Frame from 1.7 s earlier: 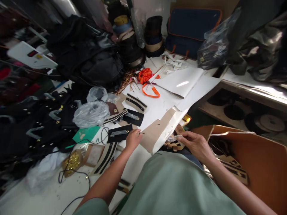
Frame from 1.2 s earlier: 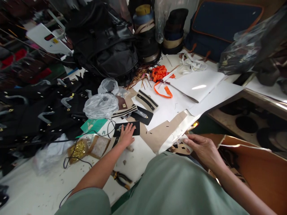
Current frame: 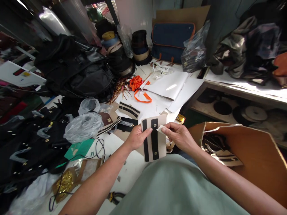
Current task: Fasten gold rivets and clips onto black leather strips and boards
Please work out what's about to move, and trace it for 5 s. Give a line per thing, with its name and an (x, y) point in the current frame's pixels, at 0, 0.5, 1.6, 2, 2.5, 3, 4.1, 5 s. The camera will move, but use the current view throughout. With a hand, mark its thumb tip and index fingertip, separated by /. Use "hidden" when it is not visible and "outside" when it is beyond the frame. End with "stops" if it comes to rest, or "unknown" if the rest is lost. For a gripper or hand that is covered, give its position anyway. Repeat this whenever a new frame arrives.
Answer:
beige panel with black strips: (154, 139) (159, 141) (155, 142) (158, 131) (150, 117) (155, 114) (151, 116) (154, 116)
white masking tape: (162, 128) (162, 126) (163, 136) (167, 127) (170, 130) (162, 135) (160, 137) (161, 138)
left hand: (152, 129)/(155, 128) (165, 130)/(163, 124) (150, 120)/(151, 121) (152, 137)/(155, 133) (155, 130)/(156, 128) (164, 133)/(163, 132) (164, 140)/(161, 137) (161, 134)/(159, 133)
right hand: (162, 128)/(166, 134) (163, 125)/(166, 132) (163, 135)/(166, 143) (165, 127)/(168, 135) (168, 130)/(173, 137) (161, 136)/(170, 145) (161, 139)/(163, 147) (160, 139)/(167, 147)

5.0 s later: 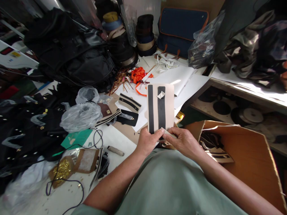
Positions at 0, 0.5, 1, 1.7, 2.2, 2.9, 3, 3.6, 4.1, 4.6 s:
beige panel with black strips: (161, 109) (153, 107) hidden hidden hidden hidden hidden hidden hidden hidden
beige panel with black strips: (99, 165) (99, 165) (99, 165) (95, 170) (119, 138) (150, 122) (151, 121) (157, 119) (152, 121) (169, 133)
white masking tape: (165, 133) (154, 167) (153, 151) (153, 137) (153, 130) (166, 135) (165, 136) (166, 138) (160, 153) (173, 124)
left hand: (165, 129)/(162, 128) (160, 118)/(156, 117) (196, 131)/(191, 115) (97, 161)/(103, 159) (123, 141)/(123, 141) unknown
right hand: (164, 134)/(170, 142) (157, 164)/(164, 169) unknown

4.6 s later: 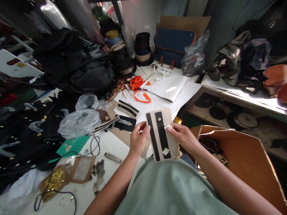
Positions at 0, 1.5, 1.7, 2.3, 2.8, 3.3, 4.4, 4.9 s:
beige panel with black strips: (163, 135) (159, 135) (162, 136) (177, 112) hidden hidden hidden hidden
beige panel with black strips: (125, 123) (125, 123) (125, 123) (125, 123) (125, 123) (125, 124) (148, 135) (156, 132)
white masking tape: (168, 127) (165, 126) (166, 127) (166, 139) (165, 135) (163, 130) (151, 125) (159, 123)
left hand: (151, 127)/(151, 124) (165, 124)/(166, 123) (165, 125)/(166, 124) (168, 104)/(167, 102) (178, 129)/(180, 128) (131, 131)/(130, 127) (145, 126)/(148, 129) (157, 132)/(159, 127)
right hand: (167, 129)/(167, 134) (163, 127)/(174, 134) (166, 130)/(174, 135) (168, 142)/(163, 142) (172, 133)/(170, 133) (163, 130)/(164, 132) (151, 123)/(153, 128) (159, 121)/(159, 126)

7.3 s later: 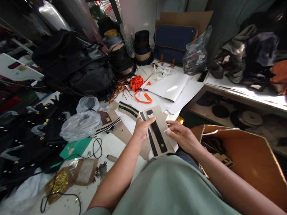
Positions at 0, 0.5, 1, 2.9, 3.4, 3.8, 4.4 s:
beige panel with black strips: (158, 131) (164, 129) (155, 121) (274, 166) hidden hidden hidden
beige panel with black strips: (108, 126) (108, 126) (108, 126) (108, 126) (108, 126) (107, 127) (123, 124)
white masking tape: (167, 131) (172, 126) (173, 133) hidden (162, 141) (156, 140) (155, 137)
left hand: (156, 118)/(154, 114) (160, 134)/(162, 133) (160, 130)/(162, 129) (222, 144)/(220, 131) (122, 130)/(124, 132) (112, 124)/(114, 124) (128, 131)/(127, 133)
right hand: (167, 132)/(168, 135) (170, 127)/(170, 130) (172, 133)/(175, 140) unknown

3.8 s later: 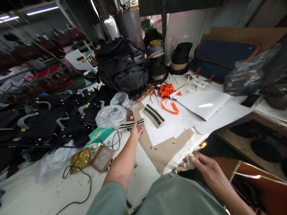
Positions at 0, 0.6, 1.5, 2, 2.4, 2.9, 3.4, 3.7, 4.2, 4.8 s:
beige panel with black strips: (131, 124) (150, 127) (197, 136) (192, 134) (194, 141) (202, 148) (201, 160) (200, 154) (206, 160) (202, 160)
white masking tape: (189, 158) (189, 155) (198, 158) (197, 161) (188, 181) (207, 151) (203, 156) (216, 153) (205, 145) (203, 147)
left hand: (136, 122)/(137, 123) (153, 135)/(151, 137) (200, 161)/(191, 149) (199, 158)/(188, 145) (191, 157)/(186, 149) (195, 152)/(192, 151) (194, 134)/(192, 131) (195, 130)/(194, 132) (215, 150)/(209, 146) (206, 145)/(202, 143)
right hand: (191, 157)/(189, 166) (189, 153)/(191, 163) (199, 157)/(201, 169) (197, 162)/(206, 173) (194, 179)/(198, 189) (208, 152)/(206, 158) (205, 157)/(207, 165) (215, 152)/(219, 161) (204, 144)/(210, 157) (201, 150)/(210, 160)

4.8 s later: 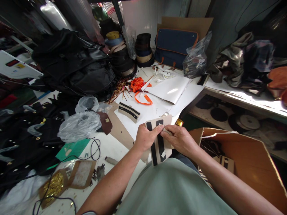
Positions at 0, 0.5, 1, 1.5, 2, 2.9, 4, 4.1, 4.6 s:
beige panel with black strips: (160, 140) (150, 119) (273, 182) hidden hidden hidden hidden hidden hidden
beige panel with black strips: (129, 112) (129, 112) (129, 112) (129, 112) (133, 116) (147, 127) (169, 145) (169, 146) (151, 128)
white masking tape: (163, 129) (168, 144) (177, 137) (171, 134) (166, 137) (161, 138) (165, 140) (165, 139) (153, 172)
left hand: (163, 127)/(162, 126) (149, 106)/(145, 106) (172, 118)/(171, 119) (137, 118)/(142, 120) unknown
right hand: (161, 132)/(169, 138) (167, 147)/(163, 145) (177, 138)/(175, 135) (171, 134)/(173, 140) (165, 137)/(168, 143) (159, 138)/(163, 144) (165, 142)/(168, 149) (164, 143)/(167, 148) (158, 163)/(162, 168)

